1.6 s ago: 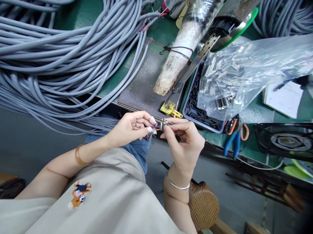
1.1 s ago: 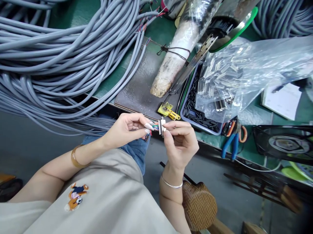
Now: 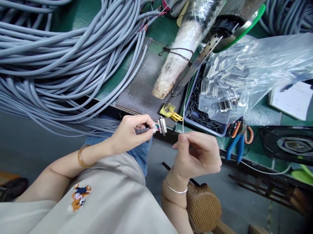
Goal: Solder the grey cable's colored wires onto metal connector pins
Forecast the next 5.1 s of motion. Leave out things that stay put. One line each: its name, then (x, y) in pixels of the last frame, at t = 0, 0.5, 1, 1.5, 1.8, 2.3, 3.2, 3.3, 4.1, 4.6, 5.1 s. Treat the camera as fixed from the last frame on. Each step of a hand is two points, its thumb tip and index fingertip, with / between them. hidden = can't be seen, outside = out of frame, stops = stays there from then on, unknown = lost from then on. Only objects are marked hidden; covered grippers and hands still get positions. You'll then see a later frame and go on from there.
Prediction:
grey cable with metal connector: (156, 128) (154, 128) (155, 126) (154, 115) (156, 110) (155, 113) (156, 113) (157, 111) (160, 107) stops
thin silver solder wire: (183, 117) (173, 110) (181, 113) (169, 106) hidden hidden (177, 102) (178, 100) (176, 101) stops
left hand: (154, 131)/(152, 133) (154, 130)/(154, 132) (155, 128)/(154, 131) (158, 120)/(151, 120) (157, 114)/(153, 115) (152, 116)/(151, 115) (159, 117)/(152, 118) (158, 116)/(154, 117) (159, 110)/(157, 114) (157, 112)/(155, 114) (160, 109)/(157, 112)
right hand: (178, 133)/(180, 134) (163, 132)/(162, 133) (170, 134)/(175, 134) (161, 127)/(163, 131) (163, 123)/(165, 128) (163, 124)/(165, 128) (162, 125)/(164, 129) (163, 124)/(165, 128) (166, 116)/(169, 121) (166, 117)/(167, 122) (165, 115)/(167, 118)

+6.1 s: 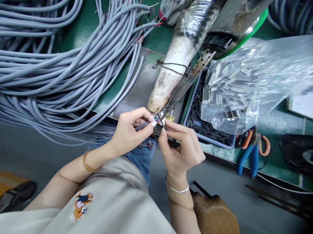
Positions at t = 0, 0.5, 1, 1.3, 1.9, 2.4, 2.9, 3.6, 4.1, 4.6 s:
grey cable with metal connector: (155, 121) (155, 119) (154, 123) (156, 136) (136, 140) (142, 151) (144, 159) (155, 140) (155, 141) (150, 151)
thin silver solder wire: (171, 114) (169, 115) (168, 116) (179, 124) (197, 153) hidden hidden (202, 127) (178, 128) (175, 129)
left hand: (155, 123)/(152, 126) (154, 122)/(153, 125) (153, 127)/(153, 130) (153, 142)/(156, 141) (132, 149)/(133, 142) (139, 159)/(140, 155) (143, 165)/(136, 163) (154, 149)/(152, 146) (151, 148)/(152, 147) (148, 156)/(155, 148)
right hand: (161, 130)/(163, 135) (160, 127)/(162, 132) (162, 132)/(163, 136) (165, 140)/(167, 145) (176, 180)/(171, 184) (186, 146)/(187, 149) (190, 121)/(200, 123) (208, 154)/(204, 154) (170, 148)/(167, 149) (158, 152)/(156, 148)

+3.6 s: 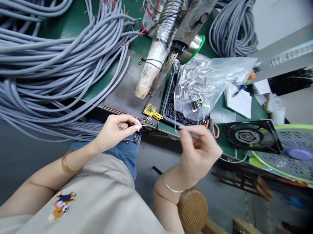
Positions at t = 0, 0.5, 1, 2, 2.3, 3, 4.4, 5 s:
grey cable with metal connector: (142, 122) (141, 124) (137, 132) (138, 121) (137, 116) (141, 108) stops
thin silver solder wire: (175, 107) (158, 110) (156, 111) (155, 106) (153, 104) (155, 100) stops
left hand: (141, 129)/(139, 128) (138, 129)/(139, 130) (136, 136)/(142, 129) (138, 128)/(135, 127) (138, 123)/(133, 122) (142, 112)/(136, 111) (142, 110)/(136, 109) (143, 114)/(136, 112)
right hand: (179, 127)/(177, 127) (154, 127)/(151, 129) (144, 131)/(143, 128) (162, 125)/(166, 123) (146, 122)/(147, 124) (150, 115)/(153, 119) (148, 111)/(148, 112) (149, 113)/(150, 115)

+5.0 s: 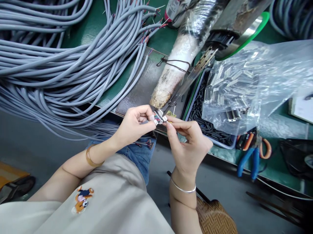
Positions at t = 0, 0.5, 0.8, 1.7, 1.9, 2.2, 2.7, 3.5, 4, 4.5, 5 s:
grey cable with metal connector: (157, 118) (155, 123) (153, 127) (153, 135) (156, 137) (154, 136) (154, 127) (158, 114) (157, 116) (158, 115) (153, 141)
left hand: (159, 125)/(150, 123) (157, 130)/(151, 128) (155, 130)/(153, 132) (161, 136)/(149, 134) (157, 142)/(151, 136) (154, 146)/(151, 141) (157, 133)/(149, 131) (167, 119)/(157, 118) (161, 120)/(153, 119) (162, 117)/(154, 119) (154, 147)/(151, 148)
right hand: (166, 125)/(168, 128) (165, 129)/(167, 130) (165, 130)/(167, 131) (157, 139)/(160, 142) (162, 136)/(166, 142) (162, 135)/(165, 141) (174, 140)/(179, 137) (165, 125)/(167, 127) (164, 128)/(165, 132) (165, 126)/(166, 128) (179, 131)/(182, 134)

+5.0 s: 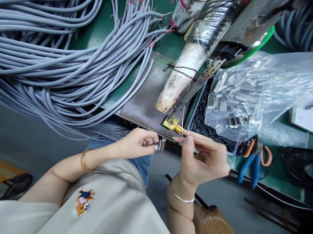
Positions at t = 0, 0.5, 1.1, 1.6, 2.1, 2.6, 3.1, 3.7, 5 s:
thin silver solder wire: (183, 117) (193, 133) (215, 169) (223, 165) (212, 123) (183, 119) (179, 117) stops
grey cable with loose colored wires: hidden hidden (97, 36) (95, 63) (176, 147) (160, 143) (153, 139) (150, 132) (158, 139)
left hand: (157, 150)/(154, 151) (142, 98)/(142, 96) (109, 97)/(106, 90) (101, 88)/(92, 65) (144, 165)/(151, 159) (165, 150)/(159, 145) (155, 142)/(155, 141) (152, 135)/(161, 126) (158, 143)/(160, 143)

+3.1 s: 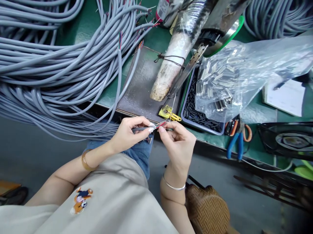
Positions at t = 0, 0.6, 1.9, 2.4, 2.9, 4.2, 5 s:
grey cable with loose colored wires: (152, 129) (148, 123) (156, 128) (155, 127) (155, 127) (154, 127) (156, 131)
left hand: (153, 130)/(153, 131) (150, 125)/(157, 116) (157, 131)/(158, 131) (164, 129)/(158, 131) (165, 131)/(155, 130) (165, 129)/(155, 132) (164, 135)/(158, 135)
right hand: (159, 127)/(159, 129) (169, 126)/(165, 128) (161, 127)/(160, 129) (163, 126)/(161, 129) (163, 126)/(161, 126) (163, 130)/(162, 131) (160, 128)/(159, 130)

